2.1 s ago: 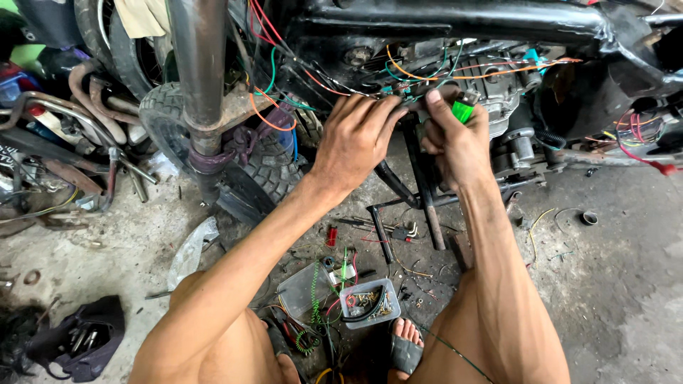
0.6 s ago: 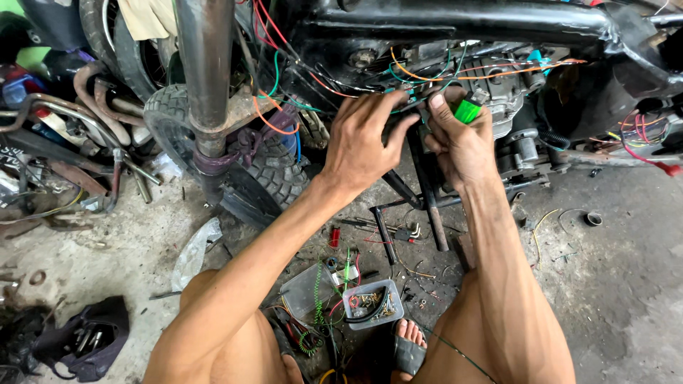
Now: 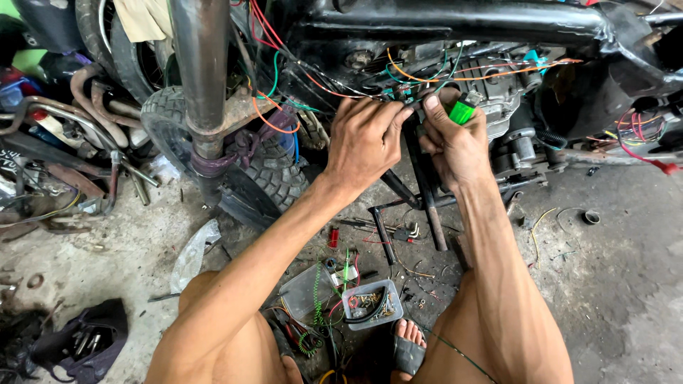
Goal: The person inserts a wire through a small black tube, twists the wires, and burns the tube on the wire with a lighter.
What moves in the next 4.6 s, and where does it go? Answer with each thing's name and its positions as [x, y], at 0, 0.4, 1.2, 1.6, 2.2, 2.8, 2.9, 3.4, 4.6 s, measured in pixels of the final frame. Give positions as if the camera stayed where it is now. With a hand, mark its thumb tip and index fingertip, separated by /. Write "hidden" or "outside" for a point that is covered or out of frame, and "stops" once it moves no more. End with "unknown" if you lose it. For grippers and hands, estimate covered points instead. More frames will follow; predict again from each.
green lighter: [460, 112] [459, 111] [462, 110] [463, 108] [464, 109] [466, 110] [467, 110] [467, 109] [450, 126]
right hand: [427, 98]/[425, 99] [427, 97]/[425, 99] [431, 96]/[427, 99] [434, 92]/[425, 96] [434, 92]/[427, 96] [435, 93]/[429, 96] [436, 93]/[429, 96] [436, 92]/[429, 95] [452, 88]/[430, 96]

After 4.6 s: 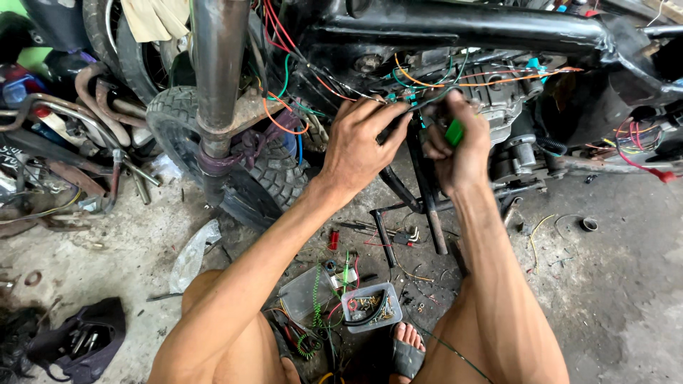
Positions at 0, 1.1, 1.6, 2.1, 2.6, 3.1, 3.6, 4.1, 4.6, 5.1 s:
green lighter: [454, 131] [406, 140] [408, 132] [418, 127] [401, 132] [402, 133] [407, 132] [417, 126] [406, 131] [396, 124]
dark green wire: [416, 107] [401, 108] [396, 113] [396, 112] [393, 109] [391, 109] [390, 110] [392, 111] [391, 110] [393, 95]
small black tube: [431, 101] [417, 103] [415, 106] [414, 105] [412, 102] [410, 103] [409, 103] [411, 103] [412, 102] [413, 93]
left hand: [409, 116]/[411, 108] [390, 118]/[392, 112] [387, 118]/[390, 113] [386, 119]/[390, 112] [389, 115]/[389, 111] [385, 114]/[385, 110] [381, 113]/[385, 113] [383, 113]/[385, 113] [384, 112]/[383, 112] [384, 99]/[385, 101]
right hand: [456, 94]/[435, 102] [422, 118]/[394, 146] [427, 111]/[392, 136] [437, 106]/[399, 128] [421, 109]/[394, 132] [421, 110]/[393, 138] [417, 109]/[389, 141] [436, 102]/[396, 129] [423, 109]/[390, 132] [418, 114]/[401, 117]

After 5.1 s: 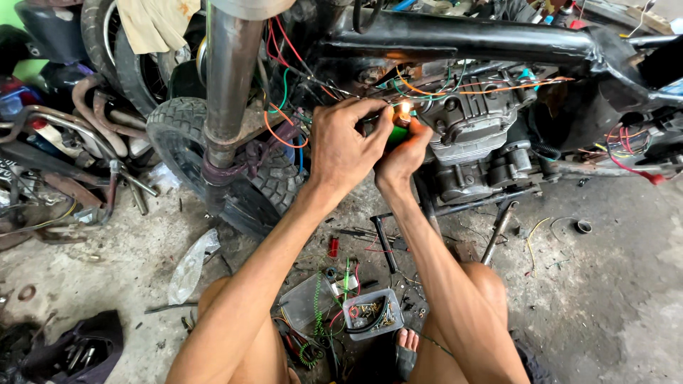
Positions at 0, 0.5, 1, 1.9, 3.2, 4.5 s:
green lighter: [398, 131] [401, 124] [403, 138] [423, 131] [410, 136] [407, 132]
right hand: [419, 121]/[403, 124] [411, 118]/[409, 116] [421, 118]/[397, 138] [441, 109]/[400, 136] [438, 117]/[413, 129] [429, 116]/[397, 131]

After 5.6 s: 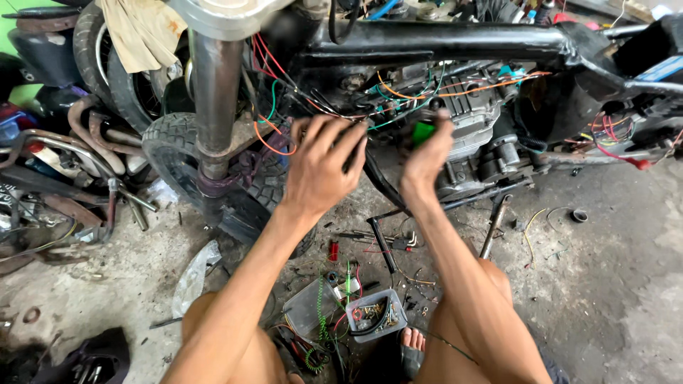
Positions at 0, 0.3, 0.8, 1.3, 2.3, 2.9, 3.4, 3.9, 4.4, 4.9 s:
green lighter: [423, 131] [425, 143] [405, 129] [372, 163] [354, 152] [336, 153] [325, 125] [342, 134] [377, 120] [360, 119]
dark green wire: [384, 124] [366, 129] [351, 121] [345, 130] [336, 127] [331, 133] [329, 127] [339, 130] [354, 99] [349, 97]
small black tube: [404, 114] [386, 124] hidden hidden hidden hidden hidden hidden hidden hidden
left hand: [364, 138]/[368, 127] [344, 180]/[342, 169] [317, 134]/[318, 132] [309, 128]/[310, 127] [285, 127]/[288, 122] [267, 136]/[270, 124] [247, 130]/[249, 117] [275, 131]/[285, 118] [306, 104]/[301, 97] [314, 95]/[310, 98]
right hand: [444, 111]/[404, 128] [393, 127]/[391, 137] [371, 113]/[372, 121] [343, 135]/[350, 118] [338, 132]/[348, 130] [304, 131]/[305, 152] [293, 101]/[284, 108] [306, 120]/[301, 117] [334, 97]/[342, 99] [327, 87]/[333, 106]

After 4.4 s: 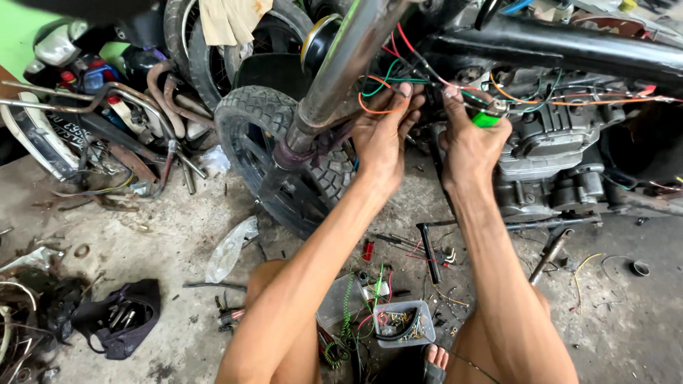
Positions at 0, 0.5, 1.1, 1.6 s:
green lighter: [487, 117] [467, 114] [538, 157] [533, 144]
dark green wire: [464, 93] [458, 91] [470, 107] [474, 115]
left hand: [412, 91]/[407, 84] [422, 83]/[414, 86] [358, 116]/[381, 110] [470, 124]/[454, 110]
right hand: [446, 87]/[453, 91] [440, 77]/[441, 97] [515, 121]/[499, 135] [500, 116]/[498, 120]

